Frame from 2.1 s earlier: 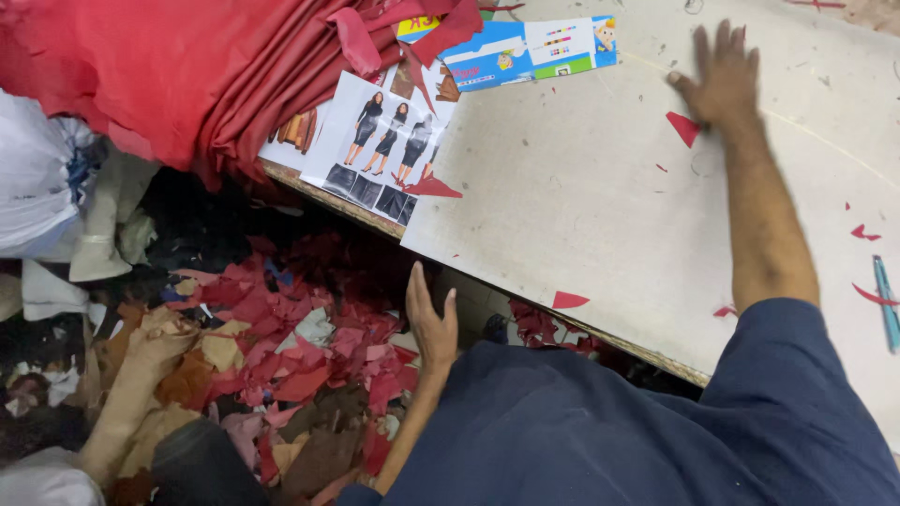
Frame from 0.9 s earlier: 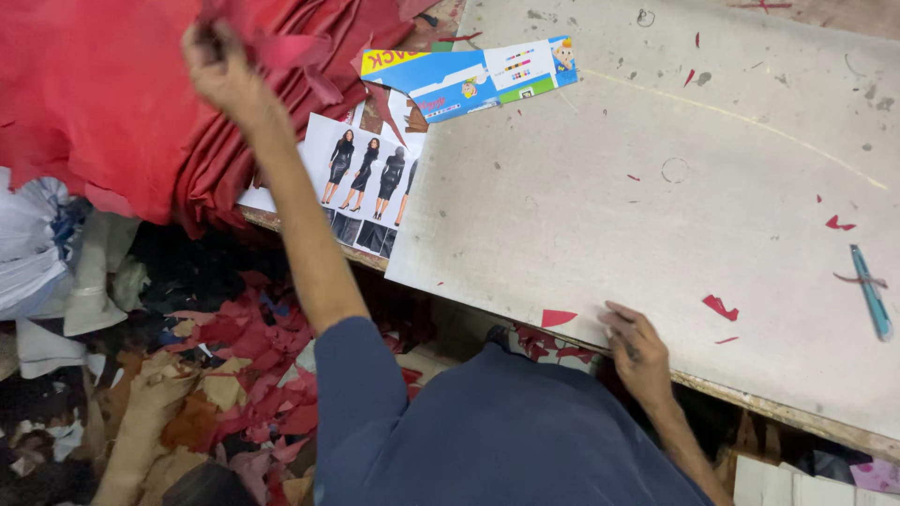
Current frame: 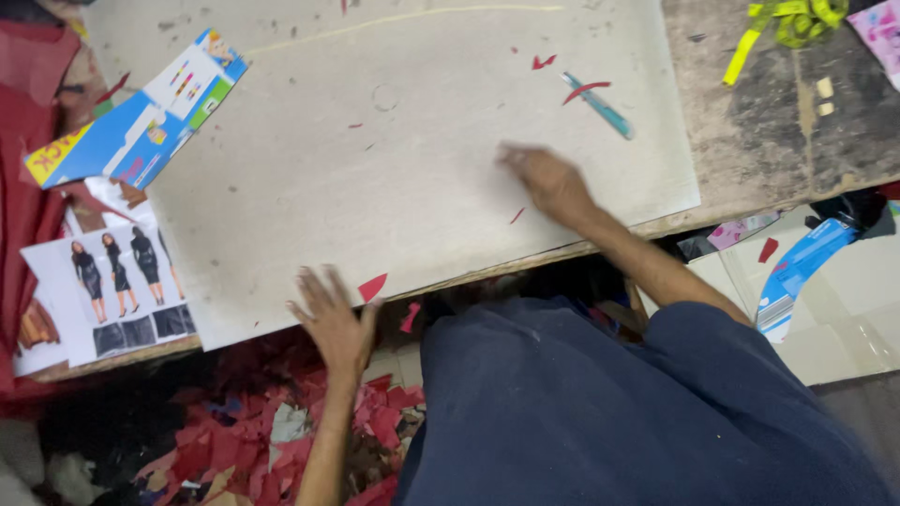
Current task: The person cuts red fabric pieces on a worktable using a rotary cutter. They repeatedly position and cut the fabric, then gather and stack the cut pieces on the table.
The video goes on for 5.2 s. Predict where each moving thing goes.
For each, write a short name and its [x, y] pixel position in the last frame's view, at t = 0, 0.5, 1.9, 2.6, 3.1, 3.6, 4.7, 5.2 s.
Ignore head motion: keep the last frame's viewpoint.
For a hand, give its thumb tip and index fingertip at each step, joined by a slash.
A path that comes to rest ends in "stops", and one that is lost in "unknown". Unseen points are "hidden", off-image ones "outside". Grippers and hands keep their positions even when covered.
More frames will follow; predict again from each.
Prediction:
teal utility knife: [598, 105] [692, 89] [707, 103] stops
bundle of red fabric pieces: hidden hidden outside outside outside outside outside [528, 55]
left hand: [384, 302]/[330, 270] [566, 113]/[559, 84] outside outside outside outside outside outside
right hand: [517, 182]/[501, 169] [677, 134]/[673, 110] outside outside outside outside [509, 39]/outside [560, 66]/[537, 58]

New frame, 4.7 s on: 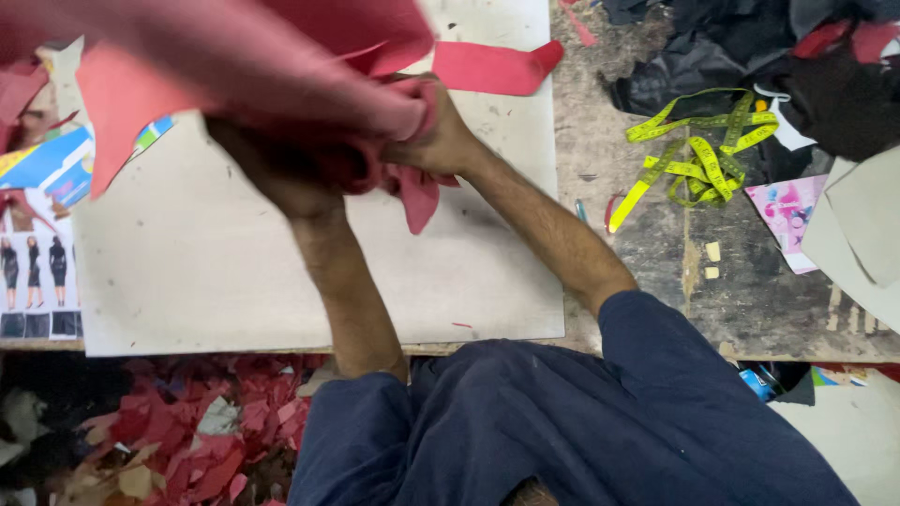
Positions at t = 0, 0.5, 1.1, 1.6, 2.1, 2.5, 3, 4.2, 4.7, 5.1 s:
bundle of red fabric pieces: [288, 77] [415, 167] [419, 179] [379, 214] stops
red fabric panel with seam: hidden [431, 134] [437, 144] [395, 164] [295, 264] [295, 261] [299, 270] [309, 278] [334, 270] [237, 226]
left hand: [243, 83]/[231, 57] [487, 97]/[442, 54] [389, 163]/[343, 137] [307, 175]/[305, 169] [167, 191]/[160, 180] [220, 253]/[204, 249] [216, 234]/[226, 224] [289, 264]/[259, 223] [270, 259]/[259, 261] [169, 218]/[154, 198]
right hand: [380, 153]/[373, 117] [460, 173]/[448, 159] [510, 186]/[513, 155] [479, 187]/[476, 177] [288, 341]/[267, 309] [292, 352]/[267, 340] [384, 300]/[406, 257] [379, 287]/[379, 258] [376, 343]/[358, 305] [328, 255]/[294, 221]

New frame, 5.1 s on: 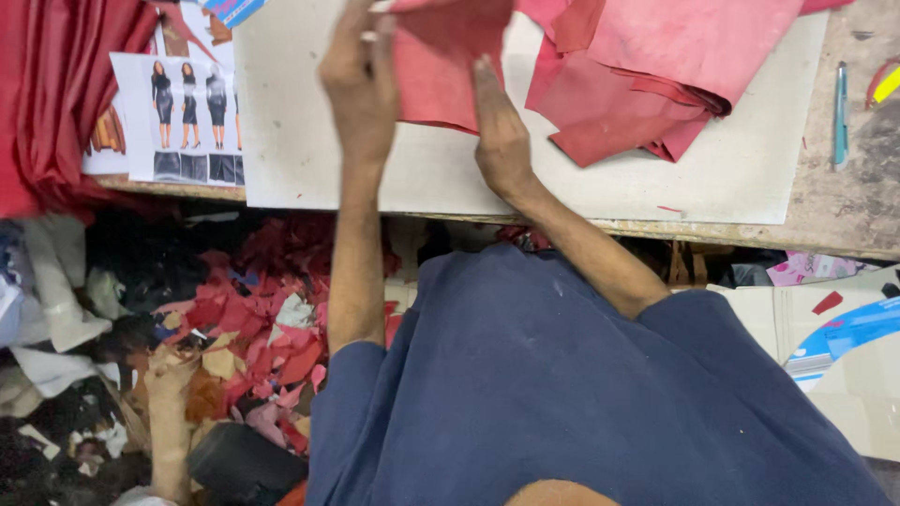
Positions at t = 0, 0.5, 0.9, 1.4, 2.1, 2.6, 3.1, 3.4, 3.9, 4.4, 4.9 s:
red fabric panel with seam: [443, 59] [355, 81] [344, 65] [344, 65] [344, 65] [344, 65] [344, 65] [344, 65] [350, 63] [339, 72] [340, 117]
large folded pink fabric: [689, 39] [689, 39] outside outside outside stops
brick-red fabric panel: hidden outside outside outside outside outside [613, 58] [615, 65] [457, 3] [256, 12] [338, 60]
left hand: [382, 35]/[372, 5] [298, 112]/[256, 97] [510, 79]/[507, 52] [599, 75]/[602, 45] [655, 30]/outside [569, 87]/[578, 72] [593, 190]/[597, 162] [602, 195]/[590, 172] [339, 87]/[327, 57] [322, 125]/[324, 105] [340, 146]/[323, 143]
right hand: [497, 123]/[482, 71] [587, 66]/[615, 20] outside outside outside [710, 6]/outside [685, 9]/outside [671, 21]/outside [411, 3]/outside outside [438, 69]/outside

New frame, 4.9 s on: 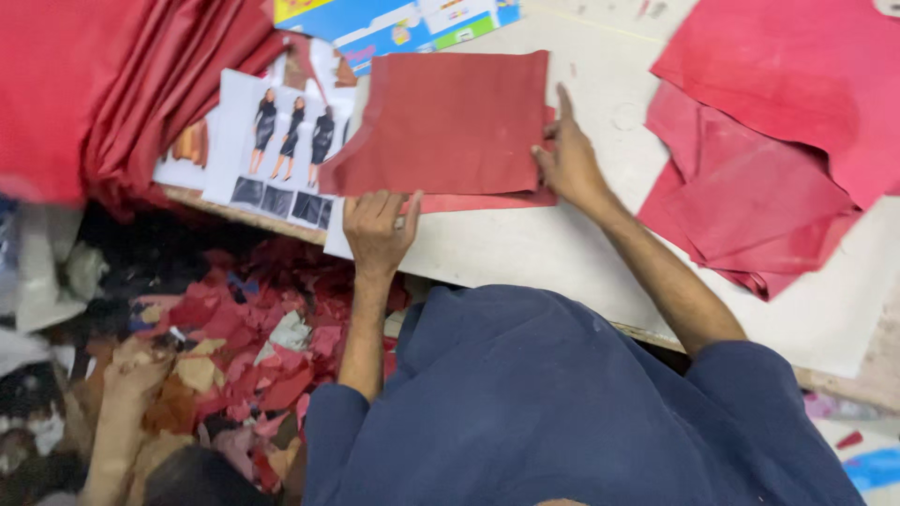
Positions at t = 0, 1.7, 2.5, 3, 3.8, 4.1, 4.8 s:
brick-red fabric panel: [447, 124] [461, 136] stops
bright pinkish-red fabric panel: [795, 77] [706, 61] [448, 112] [477, 138] [467, 127] [468, 125] [478, 129]
right hand: [536, 150]/[558, 90] [791, 100]/[844, 14] [554, 58]/[550, 22] [510, 239]/[520, 171] [516, 243]/[524, 183] [530, 238]/[548, 192] [813, 214]/[815, 192]

